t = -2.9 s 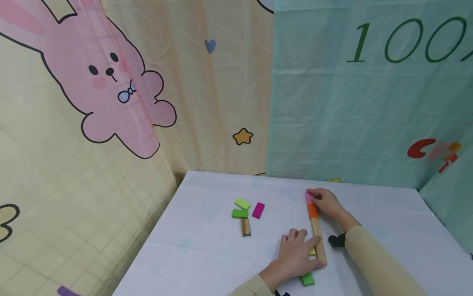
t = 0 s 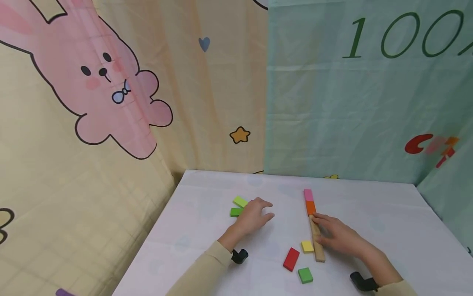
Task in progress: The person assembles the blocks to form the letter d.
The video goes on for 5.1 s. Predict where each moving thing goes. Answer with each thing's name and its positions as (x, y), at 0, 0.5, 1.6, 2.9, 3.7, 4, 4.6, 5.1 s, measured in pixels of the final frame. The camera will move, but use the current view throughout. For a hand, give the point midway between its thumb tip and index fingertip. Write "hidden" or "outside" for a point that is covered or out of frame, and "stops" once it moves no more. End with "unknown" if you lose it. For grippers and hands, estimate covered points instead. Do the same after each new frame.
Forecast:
magenta block: (257, 208) (257, 206) (259, 209) (270, 208) (289, 210) (294, 214) (299, 214) (300, 214)
left hand: (272, 212) (260, 207) (258, 211) (268, 210) (287, 212) (292, 215) (298, 216) (299, 215)

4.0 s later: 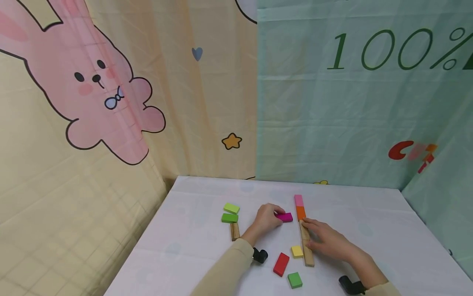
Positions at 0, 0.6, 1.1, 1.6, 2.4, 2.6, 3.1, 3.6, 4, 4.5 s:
left hand: (282, 219) (288, 220) (289, 220) (290, 218) (290, 218) (289, 217) (286, 214) (275, 208) (263, 206) (244, 205)

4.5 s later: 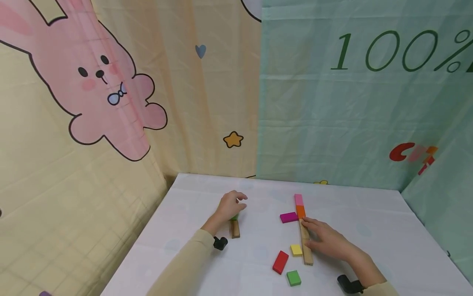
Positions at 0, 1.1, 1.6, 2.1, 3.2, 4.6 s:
lime green block: hidden (232, 206) (232, 207) (231, 207) (232, 205) (243, 206)
left hand: (245, 203) (232, 206) (232, 207) (231, 209) (230, 205) (244, 204)

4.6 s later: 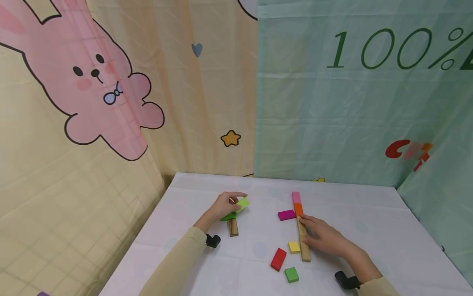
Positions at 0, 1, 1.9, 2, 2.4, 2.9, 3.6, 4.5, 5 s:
lime green block: (242, 205) (254, 211) (265, 216) (266, 217) (269, 218) stops
left hand: (242, 203) (255, 209) (266, 215) (268, 216) (271, 217) stops

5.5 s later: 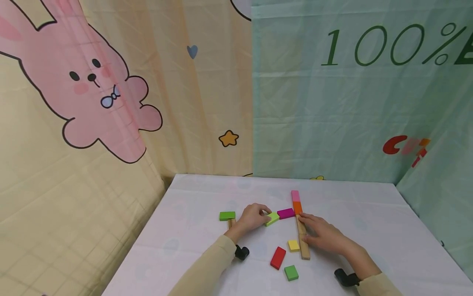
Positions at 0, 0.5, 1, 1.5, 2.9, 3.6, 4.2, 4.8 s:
left hand: (270, 217) (264, 212) (257, 210) (245, 211) (227, 217) (226, 217) (225, 215) (226, 213)

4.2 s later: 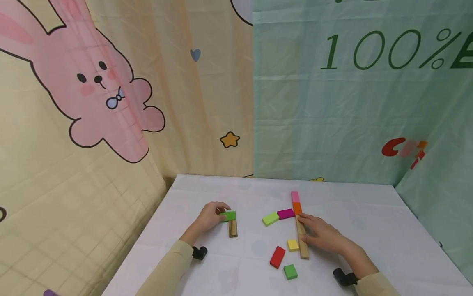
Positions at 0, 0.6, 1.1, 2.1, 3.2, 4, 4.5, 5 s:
green rectangular block: (229, 216) (228, 214) (229, 213) (239, 218) (252, 228) (258, 232) stops
left hand: (226, 215) (226, 212) (228, 210) (238, 217) (251, 227) (256, 230) stops

